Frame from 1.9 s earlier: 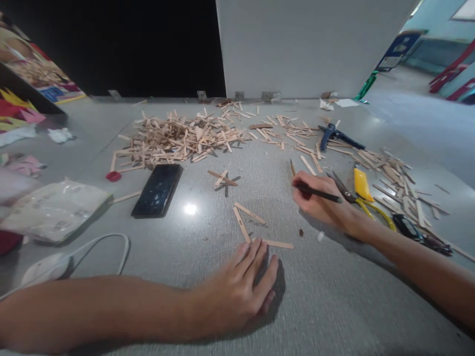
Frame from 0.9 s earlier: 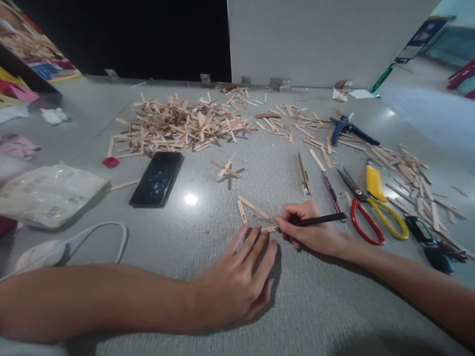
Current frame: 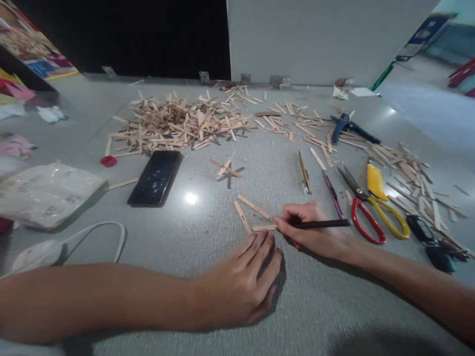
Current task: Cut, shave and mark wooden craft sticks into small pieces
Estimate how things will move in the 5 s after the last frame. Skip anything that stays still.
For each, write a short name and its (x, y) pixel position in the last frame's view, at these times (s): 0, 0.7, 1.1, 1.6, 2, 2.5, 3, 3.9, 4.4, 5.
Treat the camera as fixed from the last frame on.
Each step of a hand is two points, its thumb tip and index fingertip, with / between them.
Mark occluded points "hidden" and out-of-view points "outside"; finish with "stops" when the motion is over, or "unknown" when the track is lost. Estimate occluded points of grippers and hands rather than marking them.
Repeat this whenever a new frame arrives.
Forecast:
black pen: (317, 224) (312, 218) (312, 219) (311, 219) (311, 214) (319, 202) (319, 203) (318, 205) (312, 217) (307, 212)
single wooden craft stick: (265, 227) (265, 227) (265, 227) (264, 227) (265, 227) (278, 257) (272, 241) (265, 216) (267, 225) (272, 229)
L-shaped joined craft sticks: (249, 204) (249, 204) (249, 204) (249, 204) (249, 204) (249, 204) (243, 199) (256, 199) stops
left hand: (277, 284)/(279, 252) (277, 283)/(278, 252) (277, 285)/(278, 252) (278, 283)/(278, 251) (277, 282)/(279, 250) (268, 263)/(282, 240) (281, 262)/(269, 225) (261, 225)/(264, 215) (267, 248)/(268, 215) (277, 252)/(270, 211)
right hand: (269, 222)/(289, 235) (265, 220)/(286, 233) (265, 220)/(288, 234) (266, 220)/(290, 235) (267, 216)/(290, 231) (273, 204)/(292, 217) (273, 204)/(291, 216) (270, 211)/(289, 217) (267, 216)/(283, 225) (264, 210)/(281, 226)

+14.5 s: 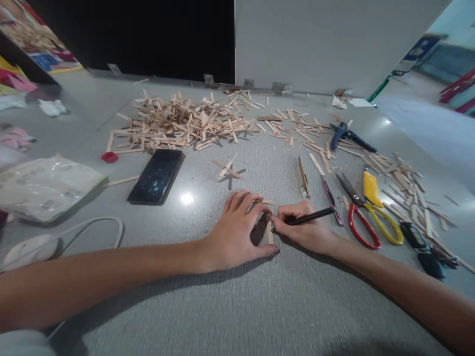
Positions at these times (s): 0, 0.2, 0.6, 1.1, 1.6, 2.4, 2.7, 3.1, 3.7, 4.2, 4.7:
black pen: (305, 218) (305, 217) (305, 219) (304, 218) (304, 218) (304, 218) (316, 206) (301, 184) (261, 166) stops
slim yellow utility knife: (304, 176) (304, 176) (304, 176) (304, 176) (304, 176) (304, 176) (304, 176) (304, 176) (304, 176) (320, 182) (329, 205)
left hand: (276, 253)/(269, 217) (277, 253)/(268, 216) (277, 253)/(268, 215) (276, 253)/(269, 216) (277, 251)/(271, 217) (277, 252)/(271, 218) (274, 236)/(269, 218) (247, 212)/(259, 199) (262, 222)/(265, 216) (275, 252)/(267, 218) (262, 224)/(268, 210)
right hand: (270, 219)/(288, 234) (270, 218)/(288, 234) (267, 216)/(284, 233) (269, 218)/(286, 234) (267, 219)/(286, 233) (269, 221)/(289, 232) (273, 203)/(290, 221) (280, 194)/(283, 184) (320, 179)/(298, 175) (298, 188)/(299, 196) (283, 205)/(287, 213)

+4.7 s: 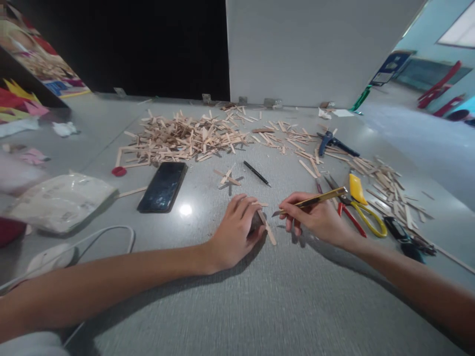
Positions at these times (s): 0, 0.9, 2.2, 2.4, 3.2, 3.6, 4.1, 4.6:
slim yellow utility knife: (312, 201) (304, 227) (302, 228) (303, 230) (304, 239) (306, 242) (308, 244) (307, 232)
left hand: (261, 225)/(265, 211) (263, 255)/(276, 238) (263, 262)/(272, 238) (264, 261)/(270, 237) (263, 256)/(265, 226) (264, 255)/(265, 226) (263, 255)/(264, 226) (260, 258)/(268, 231)
right hand: (276, 204)/(281, 213) (278, 216)/(277, 222) (270, 219)/(277, 234) (269, 218)/(282, 235) (273, 221)/(282, 239) (275, 223)/(282, 240) (275, 225)/(284, 244) (275, 218)/(282, 237)

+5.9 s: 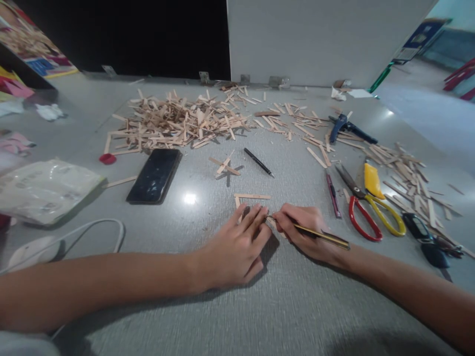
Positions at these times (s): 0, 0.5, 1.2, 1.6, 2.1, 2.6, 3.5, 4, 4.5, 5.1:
right hand: (274, 213)/(284, 232) (274, 213)/(284, 232) (276, 212)/(285, 232) (274, 212)/(284, 231) (274, 214)/(285, 232) (275, 215)/(285, 235) (278, 218)/(288, 238) (284, 212)/(287, 235) (276, 211)/(284, 233) (277, 211)/(284, 233)

